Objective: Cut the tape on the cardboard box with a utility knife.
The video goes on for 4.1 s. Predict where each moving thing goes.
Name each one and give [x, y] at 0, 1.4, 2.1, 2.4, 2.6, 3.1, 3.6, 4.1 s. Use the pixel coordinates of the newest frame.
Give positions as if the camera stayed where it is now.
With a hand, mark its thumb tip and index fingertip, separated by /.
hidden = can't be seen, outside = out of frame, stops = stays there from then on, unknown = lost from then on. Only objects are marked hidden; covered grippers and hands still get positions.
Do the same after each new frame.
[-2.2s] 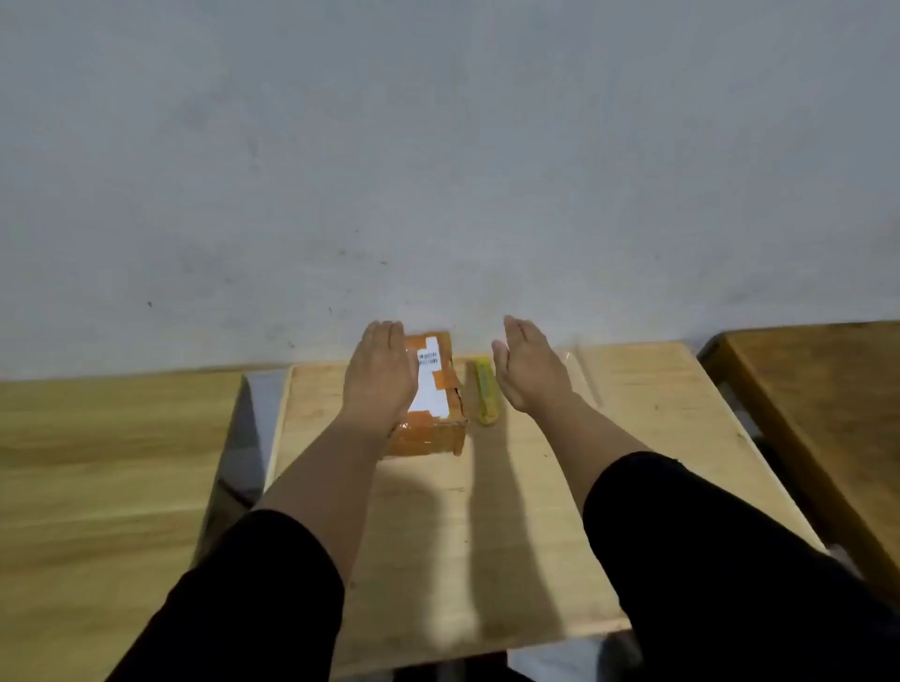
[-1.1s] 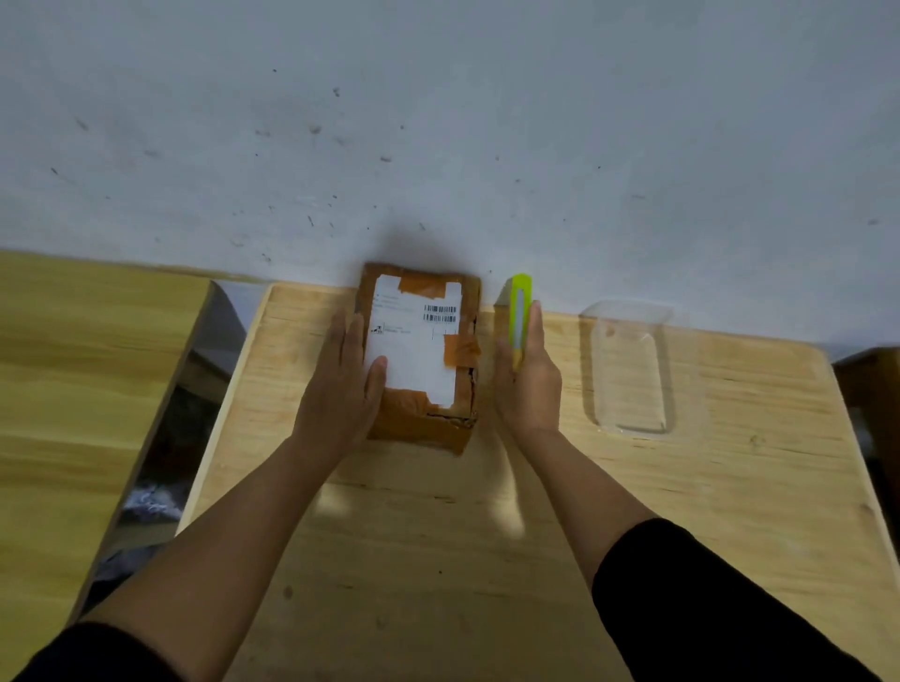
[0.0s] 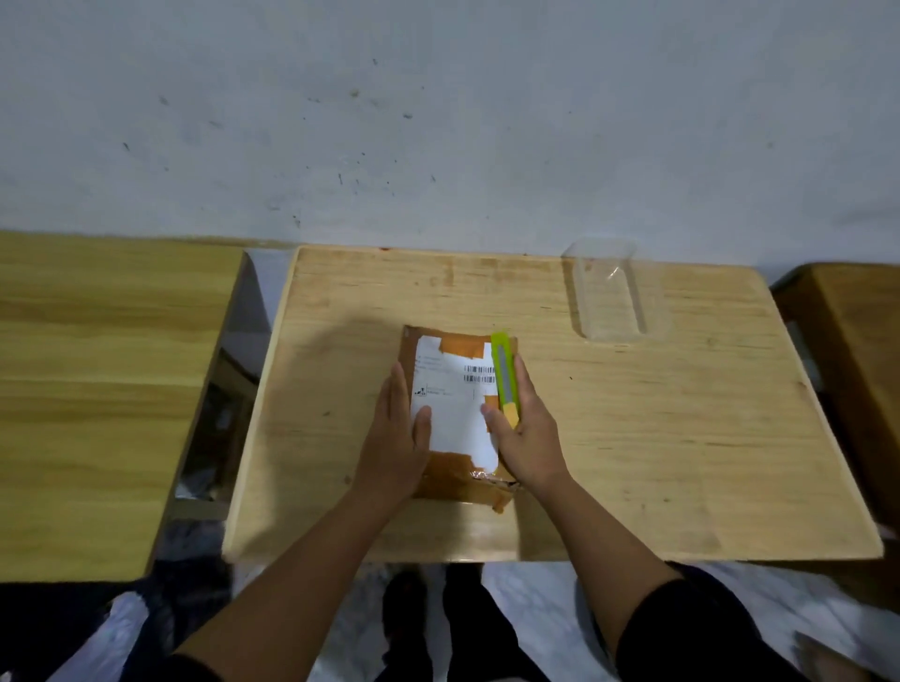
taped cardboard box: [456, 415] [460, 436] [469, 427] [472, 426] [476, 424] stops
yellow-green utility knife: [505, 377] [526, 406] [489, 340] [489, 329] [490, 326] [491, 325] [516, 332] [552, 332]
right hand: [486, 402]/[519, 352] [526, 410]/[531, 382] [500, 342]/[479, 321] [494, 328]/[470, 315] [495, 326]/[470, 316] [499, 326]/[476, 314] [524, 330]/[498, 318] [554, 331]/[530, 319]

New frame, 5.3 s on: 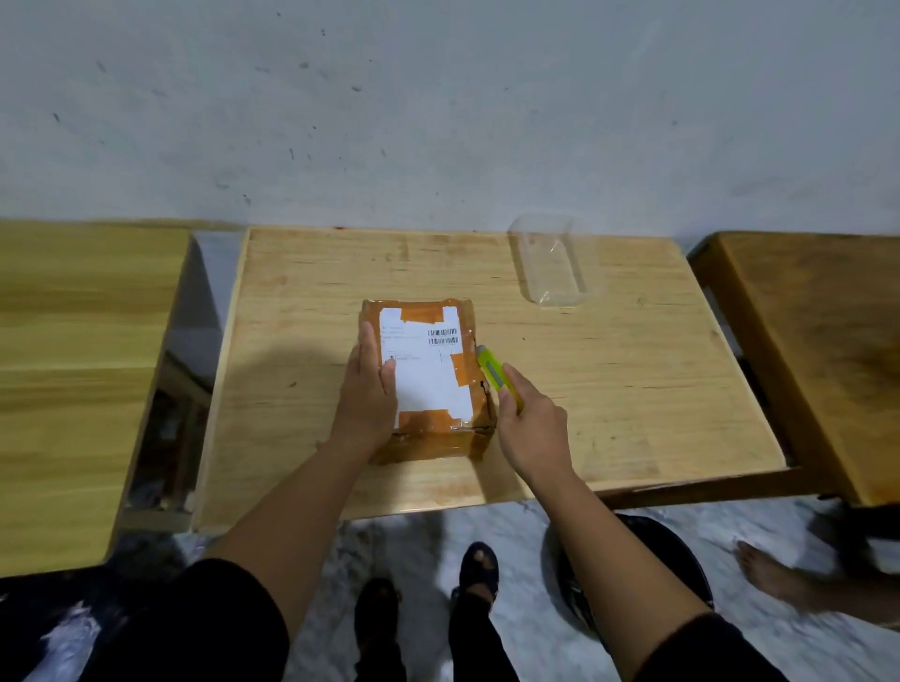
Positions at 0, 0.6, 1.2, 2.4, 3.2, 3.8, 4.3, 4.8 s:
yellow-green utility knife: [498, 378] [499, 422] [437, 442] [512, 393] [486, 413] [496, 439] [529, 323] [515, 248]
left hand: [392, 358]/[368, 321] [387, 352]/[361, 315] [377, 370]/[359, 332] stops
right hand: [507, 388]/[500, 357] [515, 420]/[499, 394] [478, 419]/[444, 396] [517, 380]/[491, 371] [494, 398]/[480, 365] [496, 436]/[499, 393] [513, 345]/[519, 315] [493, 273]/[500, 254]

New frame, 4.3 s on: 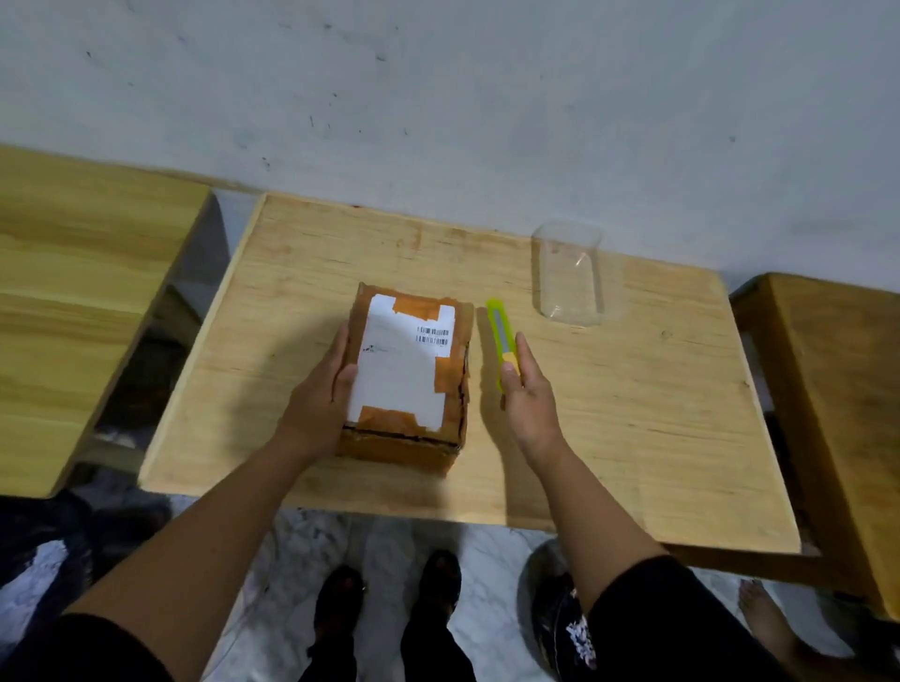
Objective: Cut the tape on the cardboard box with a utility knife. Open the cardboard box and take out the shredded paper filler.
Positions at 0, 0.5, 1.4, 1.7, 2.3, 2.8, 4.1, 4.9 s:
taped cardboard box: [404, 375] [406, 374] [411, 366] [415, 373] [413, 369] [421, 369] stops
yellow-green utility knife: [502, 340] [503, 273] stops
white shredded paper: hidden hidden hidden hidden [413, 375] [416, 373] [420, 377] [426, 359]
left hand: [354, 360]/[345, 318] [353, 363]/[346, 318] [352, 353]/[327, 316] [373, 425]/[350, 355] [375, 424]/[345, 355] [398, 405]/[373, 323] [407, 410]/[405, 340] [416, 385]/[411, 339]
right hand: [503, 361]/[518, 331] [503, 281]/[516, 263] [487, 351]/[493, 331] [463, 428]/[492, 397] [493, 360]/[519, 330] [446, 350]/[475, 302] [421, 405]/[419, 339] [439, 395]/[421, 322]

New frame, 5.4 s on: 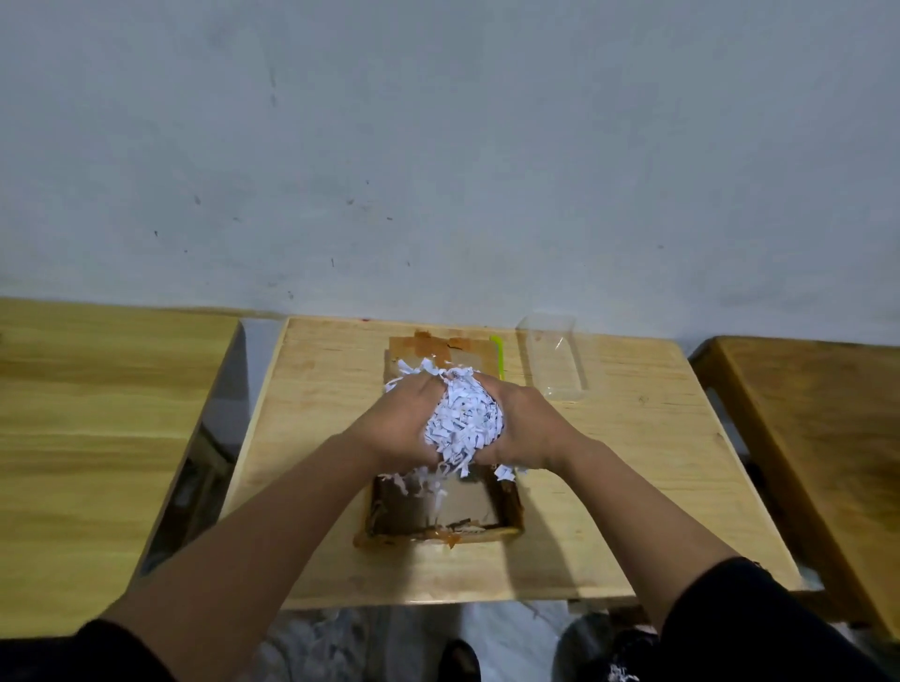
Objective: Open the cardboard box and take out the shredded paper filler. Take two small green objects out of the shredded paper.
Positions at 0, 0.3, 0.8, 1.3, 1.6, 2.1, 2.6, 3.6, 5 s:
white shredded paper: [458, 418] [521, 382] [635, 447] [610, 453] [615, 452] [618, 455] [618, 455] [618, 455] [606, 461]
left hand: [444, 441]/[455, 379] [497, 408]/[515, 336] [648, 462]/[634, 425] [619, 476]/[586, 427] [620, 481]/[593, 418] [610, 450]/[598, 428] [452, 476]/[450, 479] [392, 495]/[373, 455] [599, 479]/[590, 468]
right hand: [468, 457]/[457, 381] [534, 425]/[527, 338] [655, 481]/[635, 405] [629, 479]/[628, 418] [629, 476]/[640, 417] [660, 455]/[651, 427] [544, 461]/[533, 433] [407, 501]/[390, 483] [619, 470]/[610, 445]

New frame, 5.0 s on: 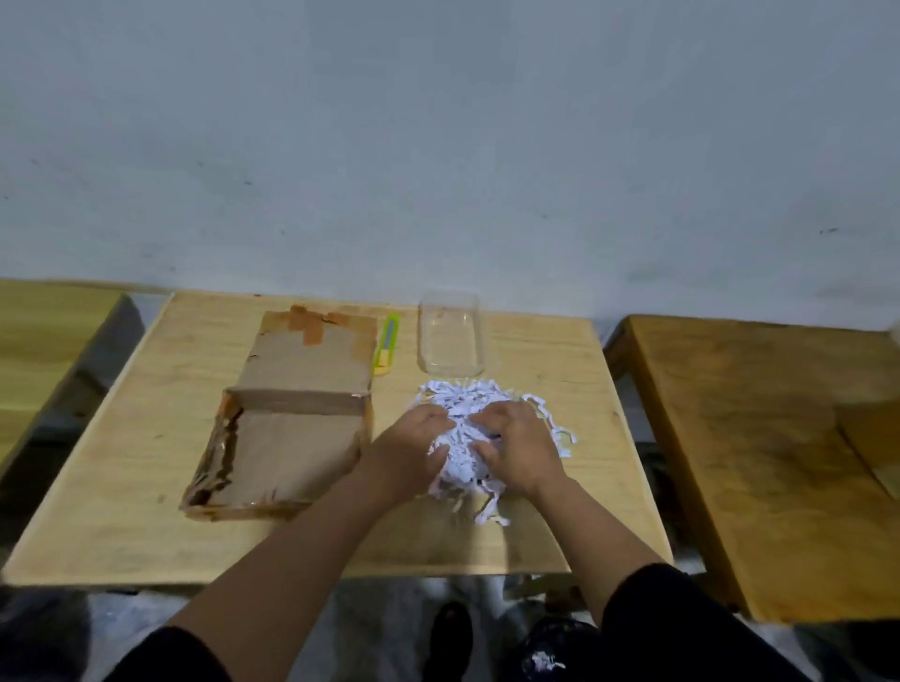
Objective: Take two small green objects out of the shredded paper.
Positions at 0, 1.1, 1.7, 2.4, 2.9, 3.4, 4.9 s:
white shredded paper: [468, 436] [483, 424] [484, 411] [476, 406] [473, 420] stops
small green packaged item: hidden hidden [489, 436] [489, 436] [482, 442] [481, 423] [557, 358]
left hand: [443, 452]/[445, 442] [493, 436]/[475, 396] [485, 414]/[473, 379] [444, 430]/[459, 423] [467, 452]/[452, 431] [452, 419]/[448, 413] [466, 445]/[474, 410]
right hand: [471, 443]/[471, 419] [501, 435]/[493, 397] [506, 405]/[505, 374] [506, 417]/[488, 418] [497, 447]/[488, 424] [499, 429]/[489, 407] [566, 377]/[585, 365]

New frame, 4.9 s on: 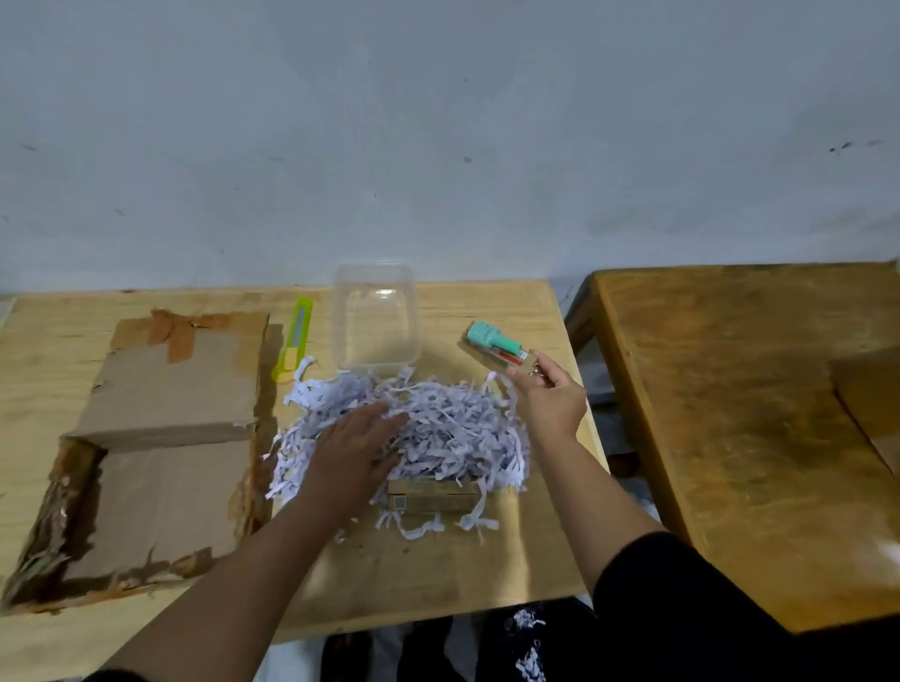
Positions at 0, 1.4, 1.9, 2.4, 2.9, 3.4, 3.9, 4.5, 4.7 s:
small green packaged item: [498, 347] [475, 334] [475, 334] [475, 334] [475, 334] [475, 334] [475, 334] hidden hidden
small green packaged item: [432, 496] [414, 504] [416, 493] [410, 483] [422, 479] [442, 476] [458, 439] [486, 336] [483, 331]
left hand: [395, 461]/[403, 417] [405, 515]/[415, 482] [371, 474]/[383, 462] [364, 457]/[376, 458] [392, 489]/[380, 456] [403, 483]/[398, 438] [385, 476]/[385, 477] [400, 478]/[395, 445] [401, 475]/[395, 445]
right hand: [511, 370]/[534, 350] [433, 486]/[424, 472] [452, 514]/[454, 467] [445, 501]/[446, 465] [462, 501]/[461, 469] [479, 502]/[482, 465] [503, 471]/[506, 439] [506, 367]/[527, 349] [503, 360]/[520, 342]

